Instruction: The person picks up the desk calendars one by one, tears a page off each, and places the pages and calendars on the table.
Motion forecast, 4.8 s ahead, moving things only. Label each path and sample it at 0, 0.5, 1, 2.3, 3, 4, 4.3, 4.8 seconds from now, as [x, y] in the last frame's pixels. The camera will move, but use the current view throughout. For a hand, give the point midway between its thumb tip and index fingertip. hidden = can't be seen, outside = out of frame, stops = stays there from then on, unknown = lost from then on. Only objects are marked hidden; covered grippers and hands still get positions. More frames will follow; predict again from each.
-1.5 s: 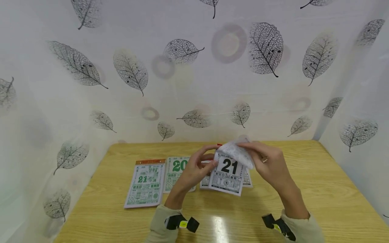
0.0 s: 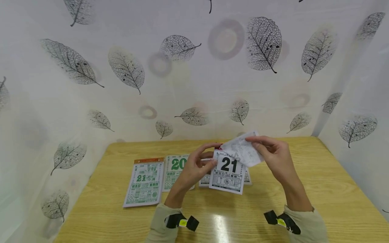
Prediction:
small black-print calendar with red header: [229, 169] [228, 170] [225, 169] [223, 169] [221, 167] [228, 169] [243, 170] [258, 173]
thin white calendar page numbered 20: [243, 149] [245, 150] [246, 147] [257, 144] [266, 140] [276, 156] [289, 153] [285, 158]
left hand: [218, 154] [219, 155] [217, 155] [215, 154] [212, 152] [220, 154] [233, 156] [248, 159]
right hand: [250, 143] [251, 142] [254, 140] [267, 138] [277, 136] [292, 148] [303, 147] [291, 166]

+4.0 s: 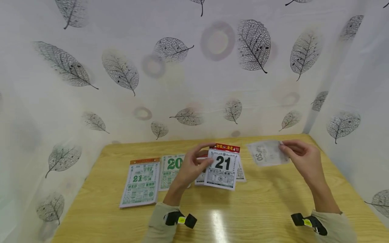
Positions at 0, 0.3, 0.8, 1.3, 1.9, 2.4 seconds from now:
small black-print calendar with red header: [222, 167] [236, 167] [251, 169] [257, 171] [260, 170] [260, 170]
thin white calendar page numbered 20: [268, 153] [281, 150] [277, 155] [279, 164] [283, 167] [283, 167]
left hand: [214, 152] [227, 154] [241, 157] [248, 160] [251, 166] [256, 171]
right hand: [282, 145] [293, 144] [283, 163] [283, 177] [284, 181] [285, 182]

